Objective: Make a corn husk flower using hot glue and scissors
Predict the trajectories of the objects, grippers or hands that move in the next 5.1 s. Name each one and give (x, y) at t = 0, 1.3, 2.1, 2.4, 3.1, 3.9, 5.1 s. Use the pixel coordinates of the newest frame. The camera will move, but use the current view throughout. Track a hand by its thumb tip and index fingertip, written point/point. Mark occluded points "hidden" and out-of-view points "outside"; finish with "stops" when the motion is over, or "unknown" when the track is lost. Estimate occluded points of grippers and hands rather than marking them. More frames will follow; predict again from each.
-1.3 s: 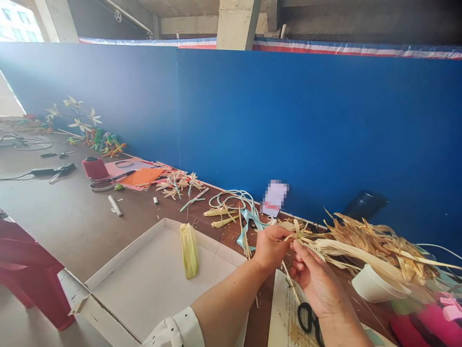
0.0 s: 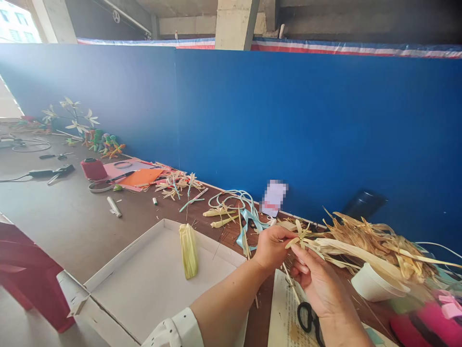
pale corn husk flower: (300, 237) (308, 253) (306, 251) (305, 250) (305, 250) (301, 241) (310, 254)
left hand: (297, 240)/(299, 238) (307, 260)/(310, 261) (304, 260)/(309, 265) (306, 261)/(306, 267) (304, 262)/(305, 265) (296, 243)/(297, 242) (313, 257)/(309, 258)
right hand: (295, 245)/(294, 242) (313, 250)/(313, 251) (311, 250)/(311, 251) (309, 250)/(310, 251) (309, 249)/(308, 249) (324, 243)/(321, 239) unknown

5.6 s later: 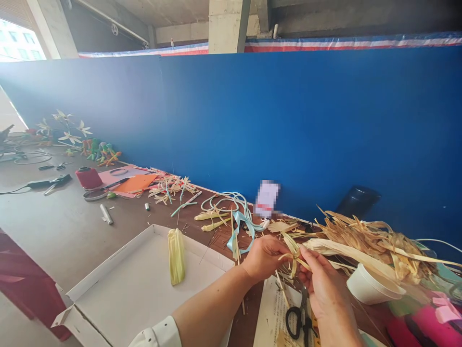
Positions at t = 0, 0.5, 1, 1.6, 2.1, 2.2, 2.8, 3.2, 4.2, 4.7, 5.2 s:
pale corn husk flower: (296, 255) (294, 249) (283, 237) (287, 238) (289, 239) (289, 238) (289, 240) (290, 241) (291, 242) (292, 243) (295, 247)
left hand: (298, 258)/(295, 259) (290, 254)/(291, 253) (284, 241)/(278, 241) (290, 244)/(281, 242) (292, 245)/(286, 244) (292, 245)/(287, 244) (291, 245)/(288, 246) (292, 247)/(287, 247) (293, 248)/(285, 245) (295, 251)/(285, 247) (298, 257)/(285, 249)
right hand: (299, 246)/(301, 249) (310, 244)/(303, 244) (293, 247)/(295, 244) (290, 248)/(290, 241) (292, 248)/(292, 241) (292, 248)/(293, 241) (293, 248)/(291, 241) (292, 249)/(291, 243) (293, 250)/(292, 243) (294, 252)/(294, 246) (299, 257)/(296, 249)

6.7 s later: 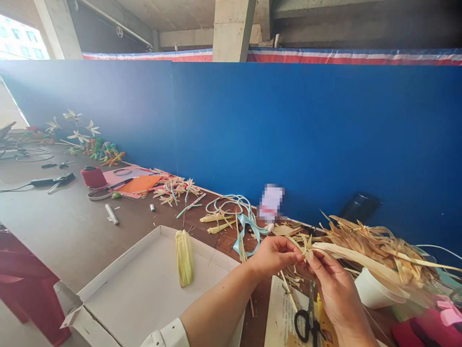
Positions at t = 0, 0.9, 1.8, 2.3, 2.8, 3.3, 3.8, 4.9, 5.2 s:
pale corn husk flower: (308, 250) (308, 253) (291, 250) (292, 250) (293, 251) (292, 250) (292, 251) (305, 247) (307, 253)
left hand: (307, 258)/(301, 257) (308, 263)/(306, 265) (287, 234)/(288, 246) (291, 243)/(283, 246) (293, 242)/(283, 245) (292, 242)/(283, 245) (293, 243)/(284, 246) (291, 231)/(293, 232) (314, 255)/(315, 248)
right hand: (309, 256)/(303, 247) (307, 263)/(303, 252) (291, 266)/(289, 259) (290, 261)/(290, 258) (292, 259)/(292, 253) (291, 261)/(290, 257) (291, 264)/(292, 260) (312, 257)/(310, 252) (308, 258)/(305, 250)

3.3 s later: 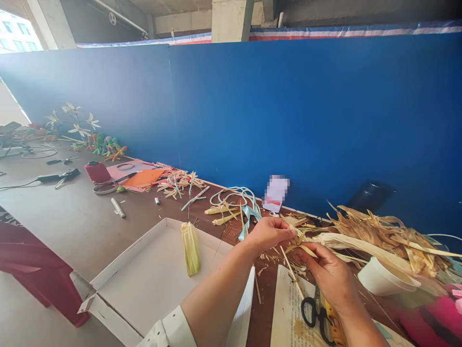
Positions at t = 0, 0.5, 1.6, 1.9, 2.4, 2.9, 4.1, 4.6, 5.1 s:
pale corn husk flower: (300, 240) (299, 241) (314, 238) (315, 243) (309, 244) (310, 243) (307, 239) stops
left hand: (300, 232)/(290, 235) (301, 234)/(291, 237) (299, 221)/(301, 222) (324, 245)/(325, 238) (319, 243)/(313, 242) (320, 252)/(316, 250) (301, 227)/(292, 236) (298, 229)/(292, 238) (297, 217)/(300, 228)
right hand: (299, 251)/(297, 247) (299, 254)/(299, 250) (321, 247)/(318, 242) (316, 248)/(312, 241) (309, 248)/(303, 243) (310, 249)/(303, 243) (306, 245)/(307, 241) stops

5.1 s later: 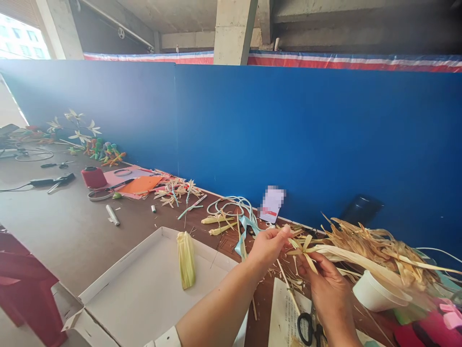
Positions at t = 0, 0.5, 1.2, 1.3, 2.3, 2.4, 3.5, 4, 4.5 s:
left hand: (292, 229)/(295, 239) (304, 252)/(304, 248) (308, 258)/(308, 250) (309, 258)/(307, 250) (310, 258)/(303, 256) (308, 257)/(301, 255) (301, 259)/(299, 258) (298, 257)/(299, 256) (299, 256)/(300, 253)
right hand: (301, 258)/(302, 252) (303, 255)/(303, 251) (303, 257)/(303, 249) (303, 257)/(303, 249) (302, 256)/(311, 242) (302, 256)/(311, 240) (310, 254)/(312, 251) (309, 253)/(312, 254) (311, 253)/(314, 255)

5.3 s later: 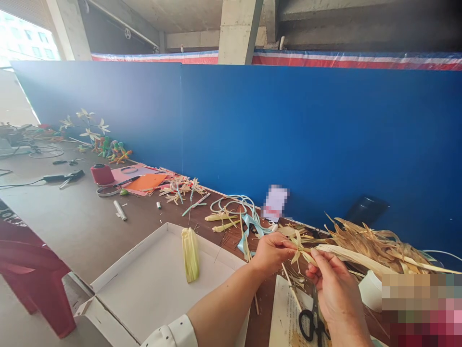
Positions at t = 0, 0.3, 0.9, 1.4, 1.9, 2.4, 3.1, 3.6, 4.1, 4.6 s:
pale corn husk flower: (300, 250) (300, 250) (301, 248) (286, 235) (285, 234) (289, 236) (293, 239) (294, 242) stops
left hand: (303, 251)/(299, 251) (303, 250)/(299, 251) (301, 249)/(297, 250) (278, 235)/(277, 235) (283, 237)/(280, 236) (284, 242)/(286, 241) (285, 242)/(285, 240) (288, 243)/(288, 243) (288, 243)/(288, 243) (287, 247)/(291, 245)
right hand: (311, 249)/(313, 250) (312, 248)/(312, 248) (326, 248)/(325, 247) (322, 267)/(320, 259) (293, 249)/(298, 242) (285, 243)/(298, 230) (286, 254)/(291, 256) (285, 251)/(289, 254) (288, 250)/(285, 248) (289, 249)/(288, 247)

